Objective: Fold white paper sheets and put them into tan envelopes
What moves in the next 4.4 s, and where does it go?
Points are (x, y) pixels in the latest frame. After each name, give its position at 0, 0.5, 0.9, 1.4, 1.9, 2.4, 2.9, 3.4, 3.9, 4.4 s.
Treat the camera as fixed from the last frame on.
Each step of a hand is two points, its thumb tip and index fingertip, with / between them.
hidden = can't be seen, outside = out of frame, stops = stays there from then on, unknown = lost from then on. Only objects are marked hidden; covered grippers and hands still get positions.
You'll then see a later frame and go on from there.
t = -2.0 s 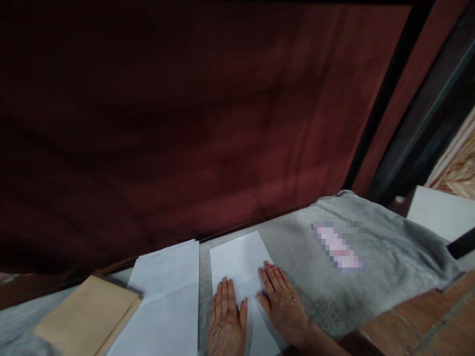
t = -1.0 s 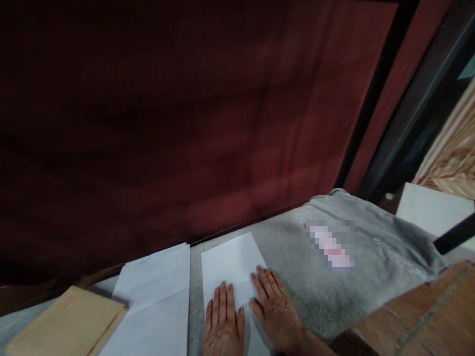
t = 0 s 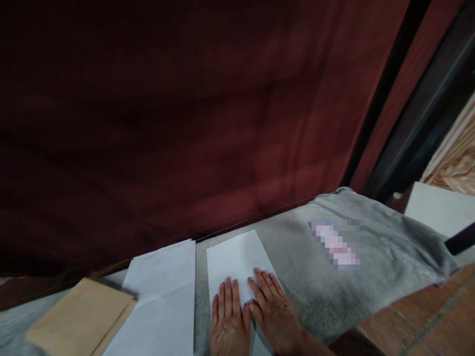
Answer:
right hand: (252, 303)/(249, 281) (253, 303)/(252, 279) (252, 303)/(252, 279) (253, 303)/(253, 278) (255, 300)/(255, 276) (258, 297)/(256, 273) (261, 294)/(261, 271) (258, 304)/(250, 281) (264, 306)/(258, 281) (265, 301)/(263, 275)

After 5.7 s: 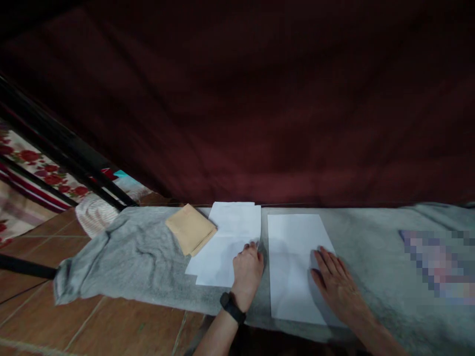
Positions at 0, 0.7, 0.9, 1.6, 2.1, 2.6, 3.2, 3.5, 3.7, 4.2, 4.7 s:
white paper sheet: (302, 259) (302, 259) (302, 259) (307, 260) (317, 243) (312, 252) stops
left hand: (253, 253)/(253, 250) (295, 282)/(289, 254) (296, 284)/(288, 255) (301, 307)/(311, 299) (284, 257)/(281, 237) (286, 258)/(287, 238) (306, 275)/(297, 248) (304, 274)/(295, 249) (301, 272)/(295, 250) (304, 267)/(302, 245) (305, 259)/(302, 240)
right hand: (314, 274)/(315, 254) (331, 274)/(324, 256) (333, 274)/(329, 254) (358, 291)/(337, 269) (350, 260)/(345, 268) (338, 264)/(333, 244) (337, 269)/(333, 250) (326, 264)/(328, 243) (307, 266)/(306, 245) (324, 262)/(322, 245) (330, 257)/(331, 239)

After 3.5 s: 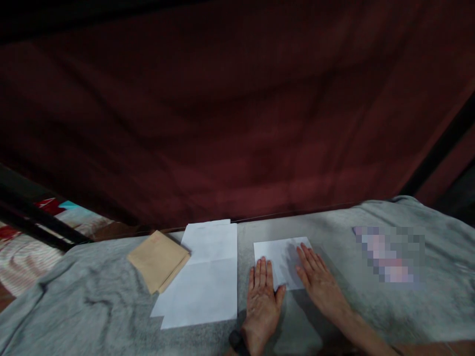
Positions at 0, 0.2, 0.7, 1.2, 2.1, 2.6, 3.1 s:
left hand: (281, 288)/(271, 263) (278, 286)/(271, 264) (280, 280)/(276, 258) (281, 271)/(277, 252) (276, 264)/(273, 246) (271, 266)/(265, 248) (288, 287)/(287, 262)
right hand: (299, 273)/(298, 251) (282, 279)/(280, 257) (298, 271)/(295, 254) (302, 265)/(301, 247) (292, 259)/(293, 244) (309, 263)/(312, 245) (295, 285)/(289, 263)

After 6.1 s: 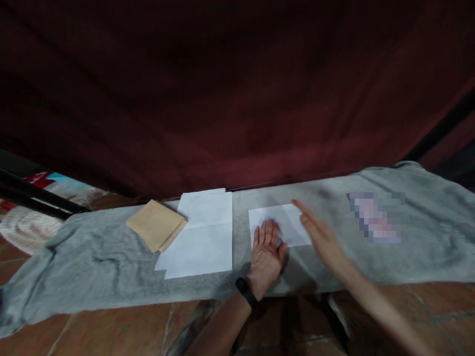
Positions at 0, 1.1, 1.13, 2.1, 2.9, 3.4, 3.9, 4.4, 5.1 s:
left hand: (283, 246)/(277, 225) (273, 231)/(275, 215) (272, 230)/(273, 215) (260, 224)/(253, 214) (255, 212)/(245, 207) (257, 229)/(248, 204) (283, 241)/(282, 224) (275, 241)/(271, 224) (277, 236)/(275, 217)

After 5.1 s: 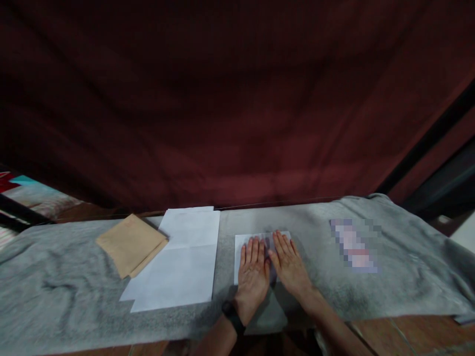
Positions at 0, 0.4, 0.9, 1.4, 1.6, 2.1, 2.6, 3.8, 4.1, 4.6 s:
left hand: (262, 262)/(262, 241) (254, 258)/(249, 239) (249, 257)/(243, 239) (257, 269)/(254, 249) (252, 269)/(247, 249) (261, 261)/(261, 243) (247, 257)/(243, 241) (244, 255)/(239, 239) stops
right hand: (271, 254)/(273, 236) (267, 257)/(269, 239) (282, 255)/(288, 237) (275, 267)/(276, 247) (282, 265)/(285, 245) (267, 257)/(266, 240) (277, 250)/(281, 236) (267, 273)/(265, 250) (274, 263)/(274, 246) (258, 293)/(257, 259)

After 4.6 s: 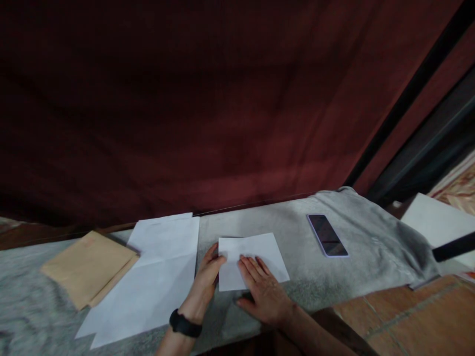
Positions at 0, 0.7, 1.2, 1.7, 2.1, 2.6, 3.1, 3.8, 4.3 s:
white paper sheet: (250, 260) (259, 248) (258, 248) (249, 258) (248, 263) stops
left hand: (227, 259)/(222, 243) (242, 258)/(233, 242) (224, 242)/(231, 239) (222, 266)/(218, 238) (219, 268)/(221, 238) (243, 265)/(240, 247) (235, 269)/(229, 250) (241, 280)/(235, 258) (244, 269)/(241, 249)
right hand: (241, 299)/(239, 263) (275, 244)/(268, 240) (264, 270)/(250, 249) (256, 280)/(245, 259) (253, 259)/(251, 245) (251, 262)/(245, 248) (264, 259)/(266, 240) (263, 272)/(262, 250) (261, 261)/(262, 243)

